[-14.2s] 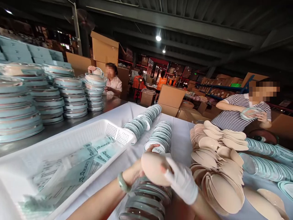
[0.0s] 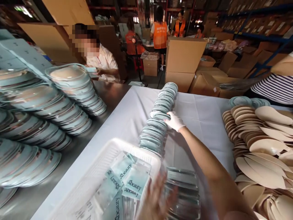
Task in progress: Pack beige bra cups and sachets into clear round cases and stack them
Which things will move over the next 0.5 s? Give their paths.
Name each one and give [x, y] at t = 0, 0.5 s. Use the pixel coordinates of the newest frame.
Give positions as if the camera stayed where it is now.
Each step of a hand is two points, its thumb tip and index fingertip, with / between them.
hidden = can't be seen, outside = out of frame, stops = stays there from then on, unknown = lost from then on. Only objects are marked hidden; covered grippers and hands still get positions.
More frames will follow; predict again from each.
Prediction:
stack of clear round cases: [153, 134] [163, 136]
left hand: [174, 211]/[171, 177] [170, 148]/[158, 128]

